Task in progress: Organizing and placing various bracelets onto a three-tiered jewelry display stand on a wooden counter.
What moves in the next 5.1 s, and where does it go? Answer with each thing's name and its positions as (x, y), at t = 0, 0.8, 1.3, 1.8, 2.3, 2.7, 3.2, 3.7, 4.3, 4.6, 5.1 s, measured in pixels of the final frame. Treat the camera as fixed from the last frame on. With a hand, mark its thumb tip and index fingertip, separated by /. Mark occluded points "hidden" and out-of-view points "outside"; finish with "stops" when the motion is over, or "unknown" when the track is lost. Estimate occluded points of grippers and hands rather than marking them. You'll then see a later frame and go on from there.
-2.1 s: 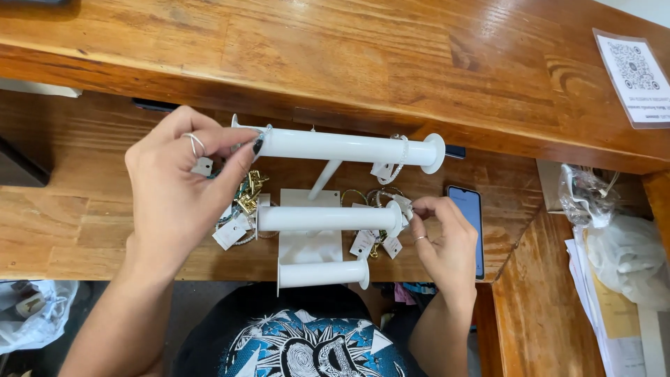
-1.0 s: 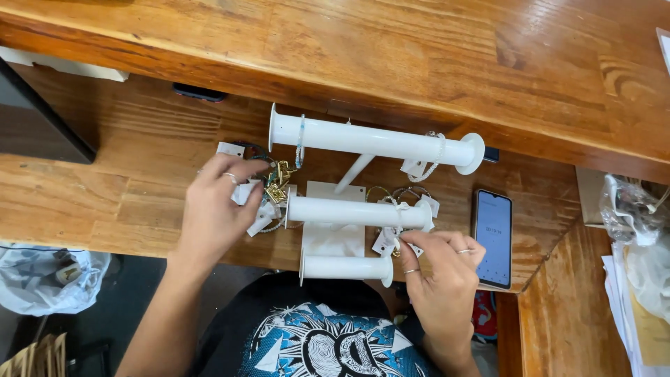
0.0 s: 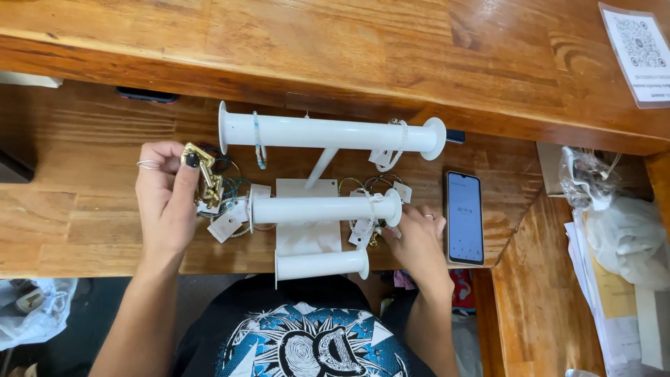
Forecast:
translucent white beaded bracelet: (372, 214) (372, 214) (372, 214) (372, 214) (372, 214) (372, 214) (345, 207) (336, 216) stops
chunky gold rectangular-link bracelet: (204, 174) (230, 198) (220, 199) (244, 211) (274, 202) (298, 210) stops
green beaded bracelet: hidden (407, 194) (419, 196) (417, 196) (391, 194) (380, 193) (377, 201) (374, 210) stops
turquoise and silver bracelet: hidden hidden hidden hidden (201, 179) (201, 179) (210, 177) (214, 176) (157, 150) (251, 207) (268, 216)
left hand: (189, 160)/(190, 155) (219, 184)/(218, 178) (216, 184)/(195, 160) (221, 217)/(241, 174) (270, 234)/(288, 177) (300, 235)/(298, 186) (204, 194)/(208, 181) (229, 195)/(226, 193) (172, 170)/(165, 168) (243, 223)/(238, 221) (266, 244)/(260, 242)
right hand: (386, 229)/(386, 221) (412, 196)/(415, 187) (424, 190)/(431, 170) (437, 200)/(439, 182) (398, 191)/(406, 170) (382, 215)/(384, 194) (359, 226)/(357, 201) (430, 211)/(435, 196) (389, 235)/(386, 232) (386, 232)/(389, 228) (393, 229)/(394, 221)

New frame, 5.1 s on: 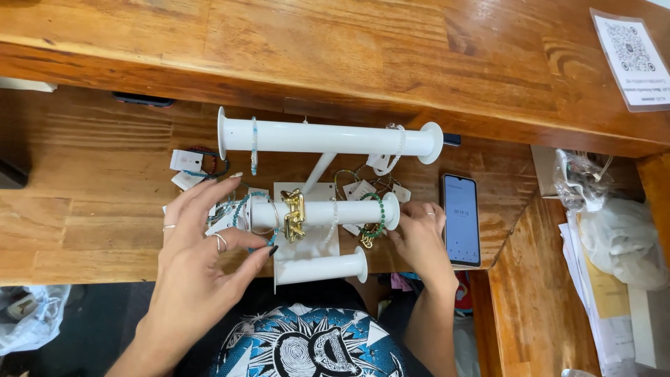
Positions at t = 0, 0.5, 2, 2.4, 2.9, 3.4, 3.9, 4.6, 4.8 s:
thin dark beaded bracelet: hidden (404, 212) (385, 214) stops
gold chain bracelet: (367, 237) (367, 237) (367, 237) (389, 229) (416, 220) (401, 228) (444, 184) (421, 136) (418, 135)
pastel multicolor beaded bracelet: hidden hidden hidden hidden hidden (196, 184) (204, 186) (200, 151) (213, 145)
left hand: (266, 248)/(259, 247) (275, 256)/(255, 241) (248, 263)/(213, 236) (206, 218)/(201, 214) (228, 213)/(220, 209) (173, 177)/(176, 174) (165, 199)/(198, 167) (214, 167)/(197, 145) (230, 158)/(216, 129)
right hand: (391, 231)/(391, 223) (402, 217)/(399, 209) (380, 247)/(378, 234) (385, 231)/(385, 225) (453, 200)/(439, 197) (412, 219)/(422, 189) (464, 178)/(478, 159) (427, 145)/(459, 113) (424, 141)/(454, 112)

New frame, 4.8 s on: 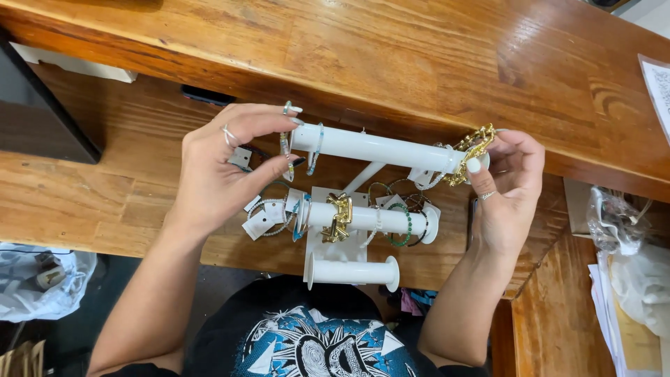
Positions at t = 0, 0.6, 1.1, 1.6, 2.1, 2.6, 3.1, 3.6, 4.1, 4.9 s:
gold chain bracelet: (470, 154) (456, 166) stops
pastel multicolor beaded bracelet: (287, 141) (326, 148) stops
silver beaded bracelet: hidden hidden hidden (427, 209) (437, 221) (421, 226) stops
dark teal beaded bracelet: (252, 161) (252, 161) (252, 161) (252, 161) (252, 161) (252, 161) (252, 161) (256, 151) (301, 214) (305, 215)
blue seed-bead bracelet: hidden hidden (242, 180) (224, 179) stops
left hand: (297, 155)/(293, 128) (308, 172)/(319, 106) (250, 183)/(256, 166) (258, 202)/(263, 189) (262, 210)/(265, 195) (247, 205)/(244, 188) (241, 163)/(236, 155) (248, 155)/(250, 151) (291, 222)/(290, 220) (307, 230)/(288, 227)
right hand: (471, 162)/(503, 137) (463, 176)/(486, 141) (423, 205)/(424, 206) (431, 228)/(418, 221) (454, 222)/(458, 216) (422, 223)/(425, 220) (451, 225)/(414, 209) (466, 242)/(433, 218) (463, 251)/(435, 226) (467, 226)/(463, 215)

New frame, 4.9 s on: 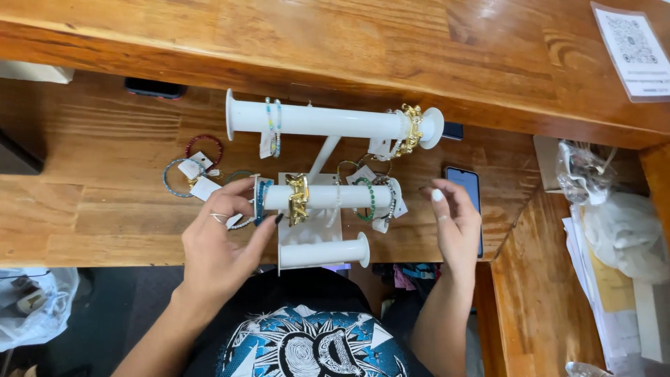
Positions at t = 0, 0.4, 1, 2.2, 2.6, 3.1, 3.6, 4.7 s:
dark teal beaded bracelet: (263, 200) (280, 201) stops
thin silver chain bracelet: hidden hidden (391, 176) (386, 181) (389, 192) stops
pale pink beaded bracelet: hidden hidden hidden (242, 211) (233, 215) (260, 209) (257, 248) (309, 253)
left hand: (271, 216)/(249, 215) (294, 231)/(285, 218) (233, 217)/(231, 197) (200, 195)/(205, 182) (248, 235)/(234, 210) (268, 218)/(259, 212) (251, 229)/(251, 228) (300, 274)/(294, 276)
right hand: (437, 193)/(433, 183) (391, 201)/(392, 197) (384, 180)/(379, 178) (396, 199)/(394, 185) (388, 205)/(392, 174) (424, 218)/(422, 187) (442, 219)/(437, 200) (402, 213)/(389, 194)

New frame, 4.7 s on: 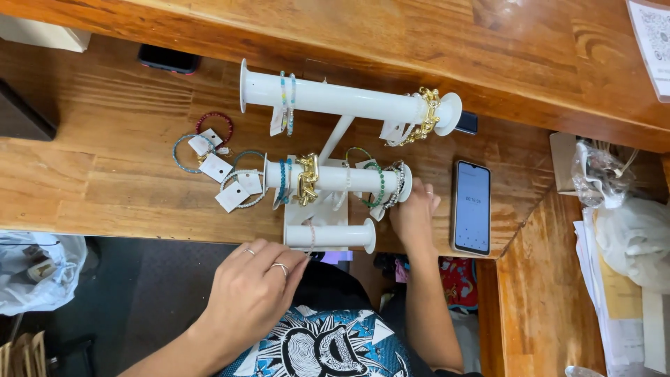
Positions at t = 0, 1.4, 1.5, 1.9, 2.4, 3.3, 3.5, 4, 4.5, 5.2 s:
white pearl bracelet: (243, 190) (257, 182) (257, 181) (225, 180) (272, 226) (277, 231) (292, 232) (289, 240) stops
yellow beaded bracelet: (358, 158) (358, 158) (358, 158) (358, 158) (358, 158) (368, 228) (358, 234) (366, 236) stops
thin aqua beaded bracelet: (249, 167) (249, 167) (249, 167) (249, 167) (249, 167) (249, 167) (249, 167) (249, 167) (264, 176) (227, 197)
left hand: (304, 256)/(298, 259) (245, 202)/(252, 194) (247, 201)/(249, 195) (204, 198)/(203, 193) (254, 241)/(252, 242) (289, 253)/(282, 254) (295, 254)/(293, 253) (211, 166)/(216, 155) (236, 170)/(237, 159) (198, 182)/(222, 185)
right hand: (409, 206)/(398, 186) (386, 261)/(385, 256) (408, 245)/(408, 245) (407, 187)/(412, 174) (364, 187)/(359, 175) (381, 242)/(381, 246) (370, 254)/(371, 255) (363, 286)/(351, 263) (355, 292)/(349, 268) (387, 251)/(381, 242)

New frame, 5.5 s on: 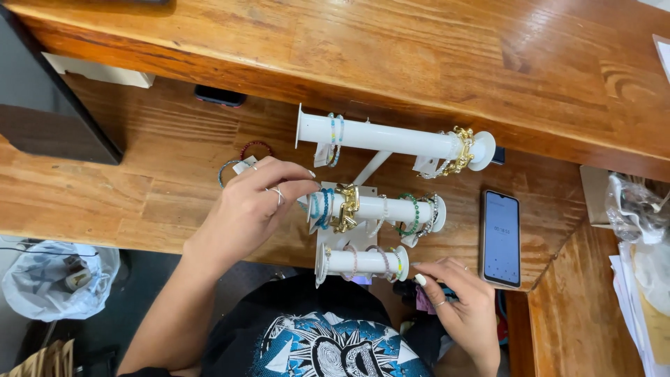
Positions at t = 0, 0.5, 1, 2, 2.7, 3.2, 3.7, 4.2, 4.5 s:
light blue beaded bracelet: (340, 138) (340, 138) (340, 138) (340, 138) (340, 138) (340, 138) (340, 138) (348, 138) (370, 140)
gold chain bracelet: (460, 151) (460, 151) (460, 151) (430, 140) (432, 148) (439, 149) (436, 163) stops
blue seed-bead bracelet: (233, 174) (233, 174) (233, 174) (237, 186) (267, 157) (312, 135) (329, 137) stops
white bracelet with tag: (446, 155) (446, 155) (446, 155) (446, 155) (414, 148) (415, 149) hidden hidden hidden
left hand: (297, 185)/(315, 188) (305, 196)/(332, 192) (229, 181)/(228, 162) (227, 179)/(226, 168) (244, 134)/(259, 134) (307, 117)/(325, 117) (302, 144)/(346, 107) (246, 171)/(257, 159) (254, 171)/(252, 156)
right hand: (421, 278)/(415, 268) (455, 235)/(464, 219) (414, 229)/(415, 208) (437, 159)/(434, 132) (459, 158)/(449, 140) (468, 164)/(462, 153) (389, 154)/(391, 123) (366, 142)/(358, 119) (429, 159)/(425, 132)

